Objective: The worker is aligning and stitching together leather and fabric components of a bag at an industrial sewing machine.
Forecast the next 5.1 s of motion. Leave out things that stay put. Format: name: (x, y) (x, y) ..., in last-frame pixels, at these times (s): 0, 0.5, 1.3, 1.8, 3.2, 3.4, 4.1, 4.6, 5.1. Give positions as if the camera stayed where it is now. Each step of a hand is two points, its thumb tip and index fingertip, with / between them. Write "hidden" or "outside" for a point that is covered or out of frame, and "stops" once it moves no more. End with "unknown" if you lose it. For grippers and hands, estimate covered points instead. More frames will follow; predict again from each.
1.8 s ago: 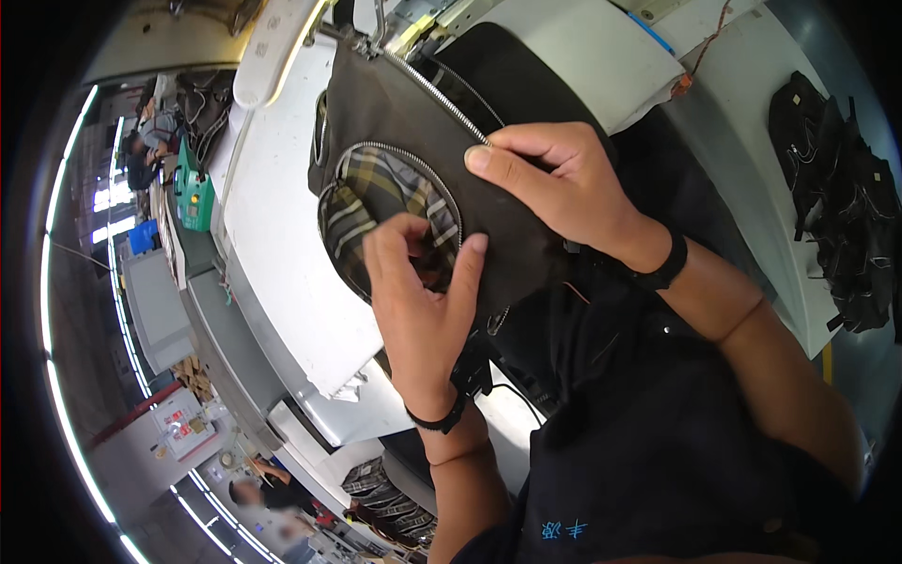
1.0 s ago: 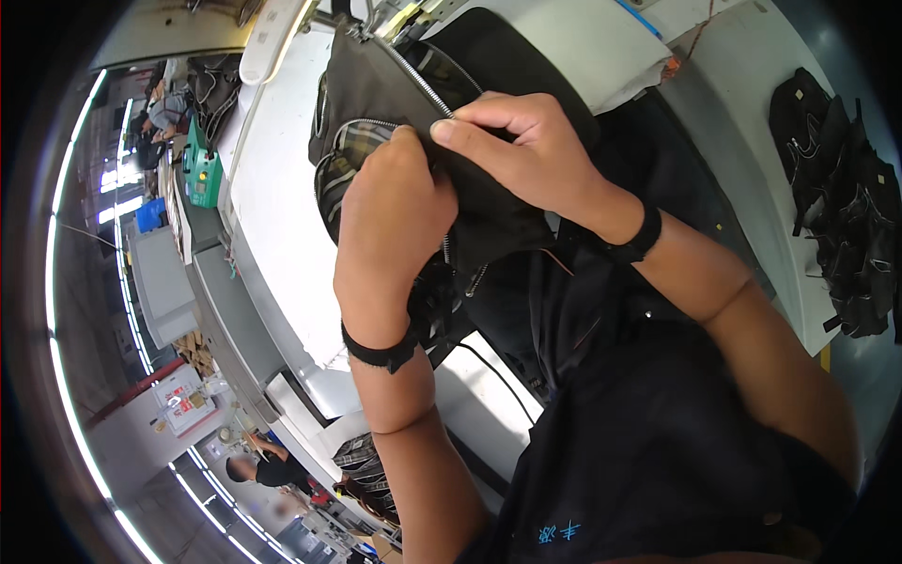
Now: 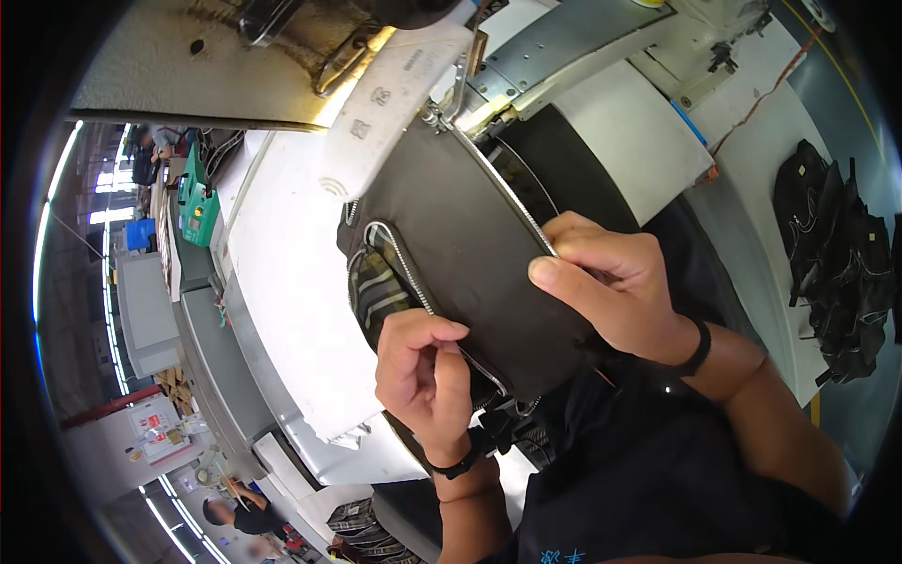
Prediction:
dark olive zippered bag with plaid lining: (462, 254) (458, 245) (458, 221) (450, 219) (469, 222) (473, 211) (486, 211) (497, 230) (505, 231)
left hand: (447, 343)/(451, 329) (445, 327)/(460, 315) (389, 243)/(404, 234) (377, 226)/(392, 217) (504, 296)/(517, 276) (496, 264)/(506, 225) (501, 236)/(495, 209) (513, 239)/(523, 224) (516, 239)/(520, 220)
right hand: (535, 277)/(550, 284) (524, 242)/(544, 260) (460, 153)/(486, 188) (459, 150)/(491, 182) (524, 223)/(520, 229) (516, 214)/(513, 226) (499, 195)/(502, 207) (526, 292)/(516, 247) (531, 293)/(523, 255)

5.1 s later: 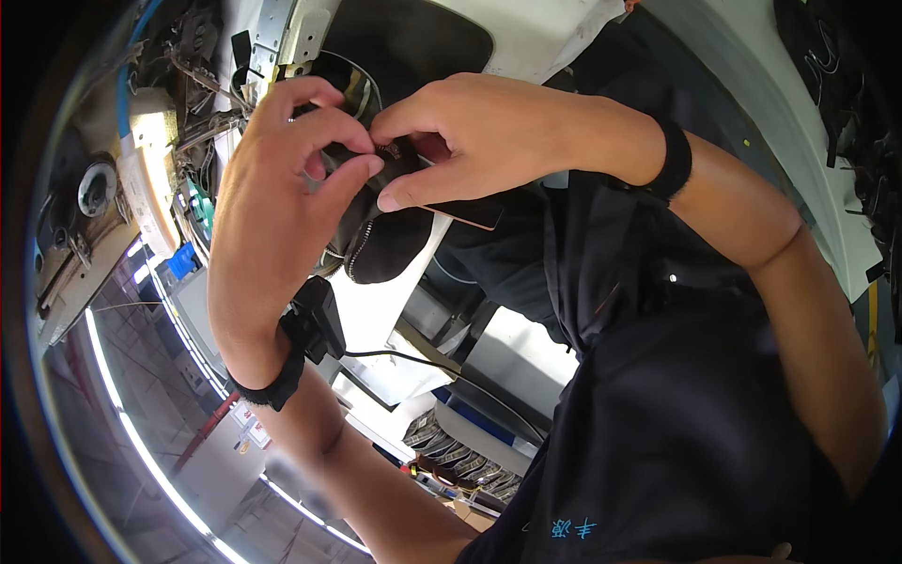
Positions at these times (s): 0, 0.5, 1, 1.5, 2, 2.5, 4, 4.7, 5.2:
dark olive zippered bag with plaid lining: (350, 162) (349, 169) (346, 185) (309, 164) (322, 162) (335, 168) (295, 167) (291, 161) (294, 157)
left hand: (363, 164)/(361, 144) (352, 166)/(349, 155) (351, 166)/(346, 159) (392, 211)/(345, 175) (384, 199)/(361, 172) (395, 208)/(385, 189) (420, 198)/(333, 154) (408, 184)/(319, 144) (385, 172)/(304, 142)
right hand: (393, 210)/(399, 167) (394, 211)/(421, 163) (364, 191)/(389, 174) (368, 180)/(384, 163) (378, 162)/(400, 153) (381, 165)/(404, 151) (363, 175)/(388, 169) (342, 157)/(363, 148) (315, 151)/(347, 139)

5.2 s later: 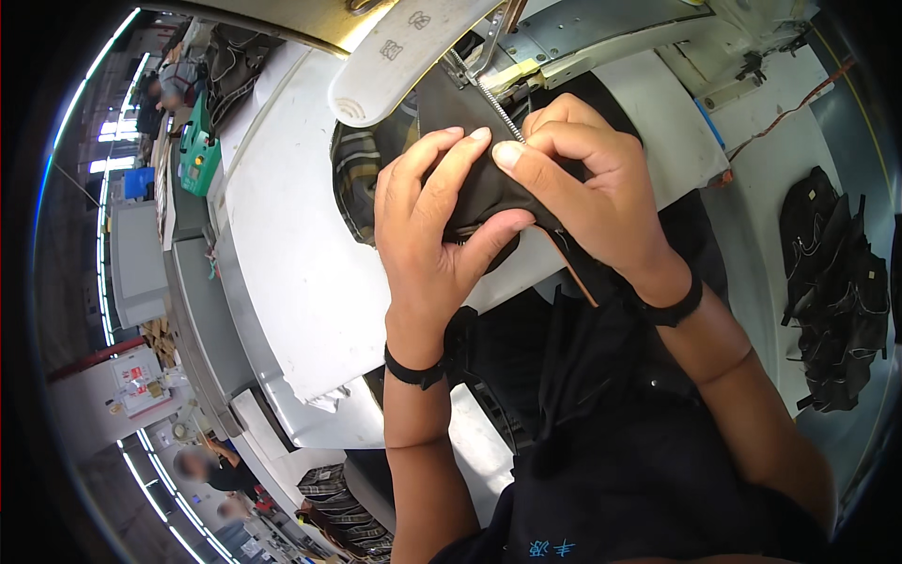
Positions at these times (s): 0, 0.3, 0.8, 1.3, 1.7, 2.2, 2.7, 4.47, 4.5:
dark olive zippered bag with plaid lining: (458, 148) (462, 148) (458, 152) (447, 143) (457, 130) (455, 122) (448, 115) (457, 115) (458, 116)
left hand: (534, 223)/(483, 143) (457, 158)/(431, 150) (413, 146)/(396, 198) (405, 122)/(392, 171) (475, 182)/(474, 132) (461, 161)/(481, 130) (459, 163)/(473, 123) (469, 132)/(447, 104) (469, 132)/(447, 104)
right hand: (505, 162)/(526, 172) (502, 157)/(520, 168) (493, 151)/(517, 163) (482, 115)/(513, 137) (485, 104)/(514, 131) (539, 136)/(526, 123) (538, 132)/(528, 119) (540, 96)/(518, 59) (543, 91)/(515, 50)

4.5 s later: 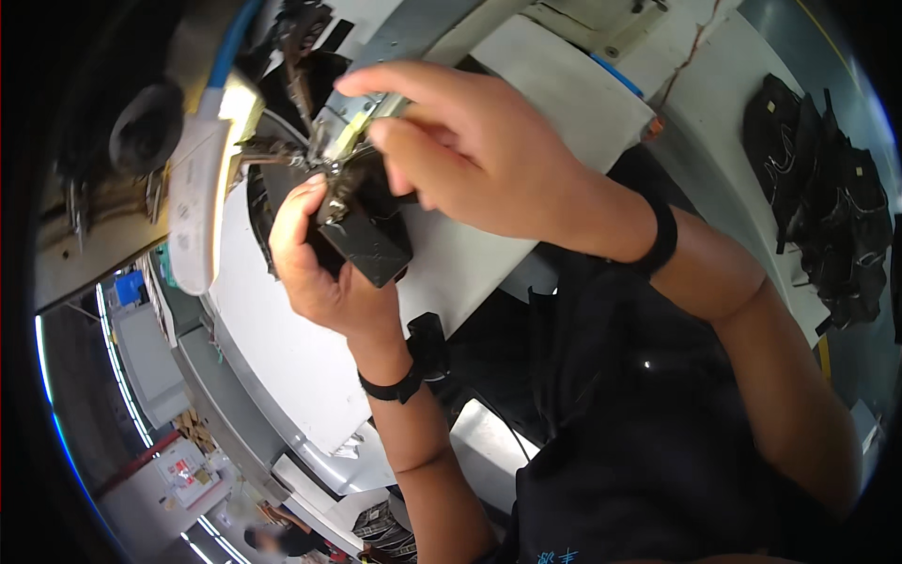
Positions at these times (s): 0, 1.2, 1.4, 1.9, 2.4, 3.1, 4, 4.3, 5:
dark olive zippered bag with plaid lining: (331, 190) (354, 187) (354, 195) (411, 202) (408, 172) (413, 170) (397, 164) (403, 156) (406, 148)
left hand: (351, 198)/(312, 187) (334, 192)/(299, 191) (330, 193)/(296, 192) (357, 195)/(314, 197) (385, 197)/(348, 187) (367, 212)/(336, 186) (371, 189)/(330, 177) (366, 185)/(326, 174) (381, 199)/(335, 167)
right hand: (381, 142)/(351, 108) (405, 131)/(392, 119) (395, 147)/(384, 148) (410, 148)/(424, 133) (373, 114)/(411, 86) (360, 107)/(403, 83) (334, 81)/(383, 72) (338, 79)/(381, 70) (345, 96)/(368, 82)

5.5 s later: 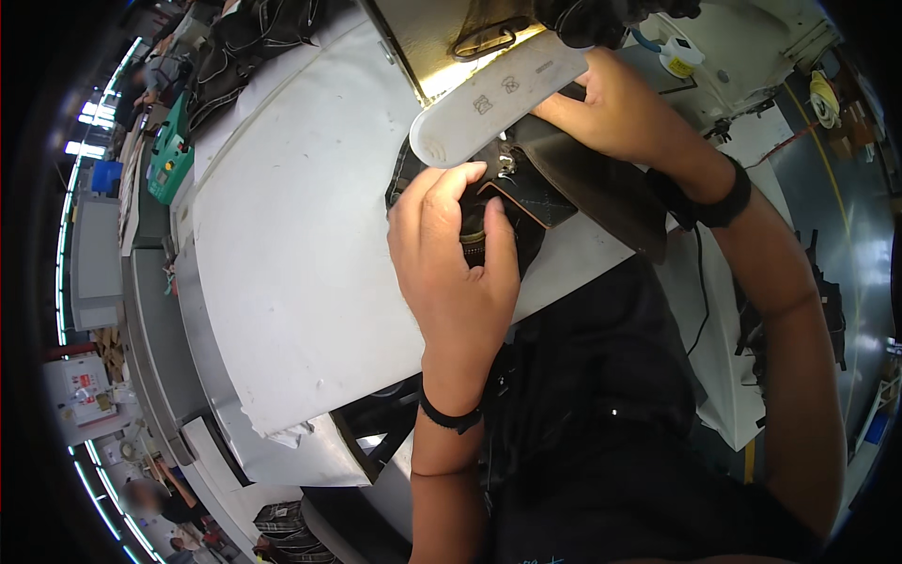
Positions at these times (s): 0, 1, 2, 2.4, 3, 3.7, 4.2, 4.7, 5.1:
dark olive zippered bag with plaid lining: (536, 172) (540, 176) (540, 172) (536, 171) (535, 173) (534, 172) (533, 169) (532, 167) (531, 218)
left hand: (479, 203)/(476, 160) (521, 178)/(502, 153) (483, 192)/(496, 149) (479, 190)/(499, 145) (486, 185)/(497, 145) (487, 177)/(494, 149) (486, 178)/(499, 150) (496, 173)/(493, 144) (462, 169)/(432, 145)
right hand: (522, 97)/(526, 96) (526, 103)/(529, 96) (519, 95)/(519, 87) (521, 94)/(523, 90) (527, 97)/(529, 91) (525, 89)/(530, 86) (525, 93)/(532, 90) (521, 86)/(529, 81) (533, 182)/(549, 176)

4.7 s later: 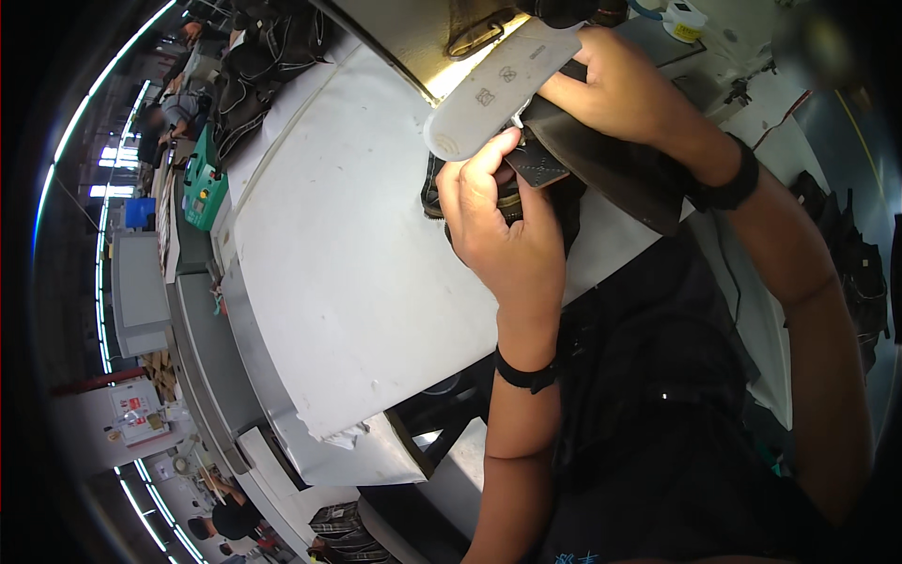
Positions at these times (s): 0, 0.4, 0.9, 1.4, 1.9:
dark olive zippered bag with plaid lining: (557, 152) (561, 203) (555, 201) (554, 202) (554, 210)
left hand: (522, 163)/(514, 135) (488, 163)/(456, 144) (467, 143)/(454, 132) (477, 139)/(463, 127) (491, 134)/(469, 121)
right hand: (533, 75)/(540, 69) (558, 167)/(574, 159) (530, 145)/(535, 150) (534, 138)/(547, 157) (538, 135)/(567, 156)

